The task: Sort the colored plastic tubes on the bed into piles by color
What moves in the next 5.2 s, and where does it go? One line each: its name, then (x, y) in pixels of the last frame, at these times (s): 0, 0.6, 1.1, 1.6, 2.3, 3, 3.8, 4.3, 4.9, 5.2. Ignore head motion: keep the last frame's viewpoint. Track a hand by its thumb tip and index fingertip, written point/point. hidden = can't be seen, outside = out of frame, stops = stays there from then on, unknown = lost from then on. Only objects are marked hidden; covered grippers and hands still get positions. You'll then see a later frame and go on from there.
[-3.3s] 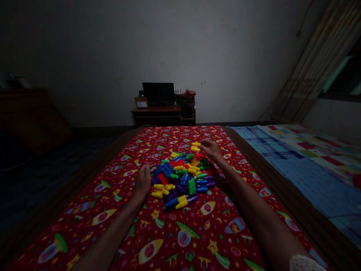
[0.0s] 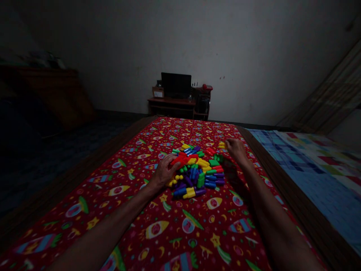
yellow tube block: (203, 163) (201, 162) (230, 152) hidden hidden hidden hidden hidden hidden hidden
yellow tube block: (192, 161) (192, 161) (192, 161) (188, 162) (231, 148) hidden hidden hidden hidden hidden
yellow tube block: hidden hidden (206, 168) (206, 168) (206, 168) (215, 154) (230, 145) (230, 145) hidden hidden
yellow tube block: hidden hidden hidden hidden hidden hidden (196, 161) (203, 150) hidden hidden
left hand: (180, 162)/(180, 162) (172, 158)/(173, 156) (167, 156)/(171, 153) stops
right hand: (226, 142)/(223, 146) (200, 164)/(200, 162) (229, 146)/(229, 143) (188, 166)/(190, 165) (231, 144)/(232, 148) (213, 154)/(213, 153) (197, 166)/(198, 164) (205, 152)/(206, 155) (198, 143)/(198, 147) (186, 150)/(182, 146)

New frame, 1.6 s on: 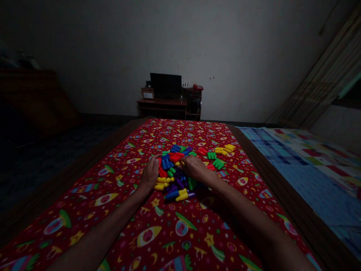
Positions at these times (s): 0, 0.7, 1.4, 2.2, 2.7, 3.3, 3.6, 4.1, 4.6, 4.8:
yellow tube block: (182, 195) (182, 195) (182, 195) (182, 195) (182, 195) (182, 195) (182, 195) (182, 195) (184, 186) (185, 183)
yellow tube block: (178, 148) (178, 148) (178, 148) (178, 148) (178, 148) (178, 148) (175, 148) (221, 146) hidden hidden
yellow tube block: (179, 163) (221, 147) hidden hidden hidden hidden hidden hidden hidden hidden
yellow tube block: (199, 169) (199, 169) (206, 154) (221, 144) (221, 144) hidden hidden hidden hidden hidden
yellow tube block: hidden hidden hidden (188, 162) (195, 151) hidden hidden hidden hidden hidden
right hand: (180, 167)/(183, 166) (222, 143)/(223, 146) (205, 154)/(205, 153) (189, 167)/(191, 165) (197, 153)/(198, 156) (190, 144)/(190, 148) (178, 151)/(174, 148) (220, 147)/(220, 139) (182, 197)/(175, 191) (183, 194)/(179, 188)

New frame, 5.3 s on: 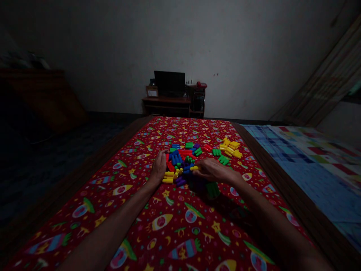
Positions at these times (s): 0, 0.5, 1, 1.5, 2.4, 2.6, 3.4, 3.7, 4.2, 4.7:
yellow tube block: (195, 169) (206, 154) hidden hidden hidden hidden hidden hidden hidden hidden
yellow tube block: (168, 180) (168, 180) (168, 180) (168, 180) (168, 180) (164, 178) (216, 146) (227, 152) hidden hidden
yellow tube block: (178, 172) (178, 172) (178, 172) (177, 175) (223, 148) hidden hidden hidden hidden hidden
left hand: (163, 153)/(168, 150) (185, 170)/(188, 165) (165, 154)/(170, 150) (164, 153)/(169, 150) (163, 153)/(167, 150) (159, 151)/(164, 148) (151, 151)/(154, 149) stops
right hand: (194, 173)/(199, 174) (207, 157)/(205, 156) (208, 152)/(204, 151) (181, 176)/(176, 174) (220, 142)/(216, 142) (173, 177)/(168, 174) (217, 143)/(210, 141) (232, 142)/(228, 140) (217, 146)/(219, 144) (225, 145)/(225, 141)

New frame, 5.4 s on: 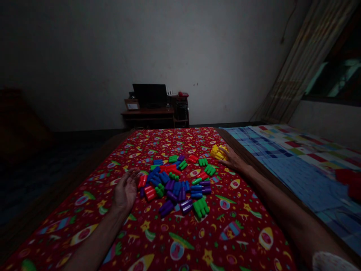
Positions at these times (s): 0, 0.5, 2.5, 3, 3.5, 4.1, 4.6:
green tube block: (201, 207) (201, 207) (201, 207) (201, 218) (180, 214) (182, 217) (182, 217)
right hand: (218, 161)/(218, 149) (209, 155)/(208, 151) (173, 150)/(170, 155) (194, 195)/(190, 174) (177, 229)/(171, 189) (177, 147)/(174, 149) (173, 168)/(169, 161)

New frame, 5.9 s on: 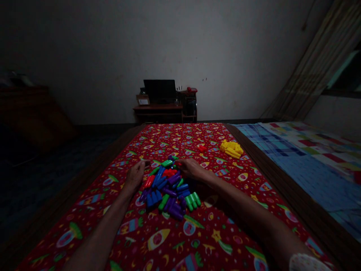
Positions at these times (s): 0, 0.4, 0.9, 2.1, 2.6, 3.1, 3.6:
red tube block: (181, 167) (190, 155) (198, 154) (198, 154) hidden hidden hidden
left hand: (145, 162)/(150, 163) (145, 162)/(150, 163) (146, 162)/(150, 163) (146, 163)/(151, 164) (146, 162)/(150, 162) (177, 174)/(176, 171) (170, 177)/(173, 172)
right hand: (179, 169)/(175, 167) (190, 158)/(189, 157) (192, 176)/(188, 175) (187, 181)/(183, 178) (190, 165)/(187, 164) (186, 162)/(181, 162) (201, 148)/(199, 146)

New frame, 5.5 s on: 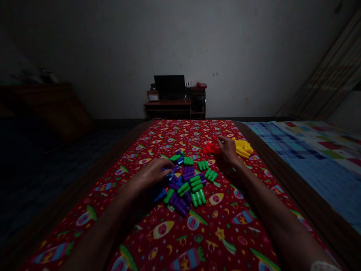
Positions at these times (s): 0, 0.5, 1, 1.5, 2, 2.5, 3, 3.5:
red tube block: hidden hidden (156, 167) (182, 161) (215, 146) (215, 145) hidden hidden
red tube block: hidden hidden (168, 176) (168, 176) (171, 173) (180, 162) (207, 150) (207, 149)
left hand: (171, 170)/(174, 169) (162, 173)/(164, 169) (163, 156)/(162, 153) (180, 159)/(180, 155) (169, 175)/(172, 175) (180, 164)/(180, 154) (162, 166)/(165, 162) (164, 161)/(166, 156)
right hand: (217, 140)/(214, 139) (206, 145)/(201, 144) (176, 177)/(173, 178) (185, 158)/(182, 155) (218, 140)/(215, 139) (183, 163)/(179, 161) (211, 146)/(206, 145) (178, 172)/(176, 175)

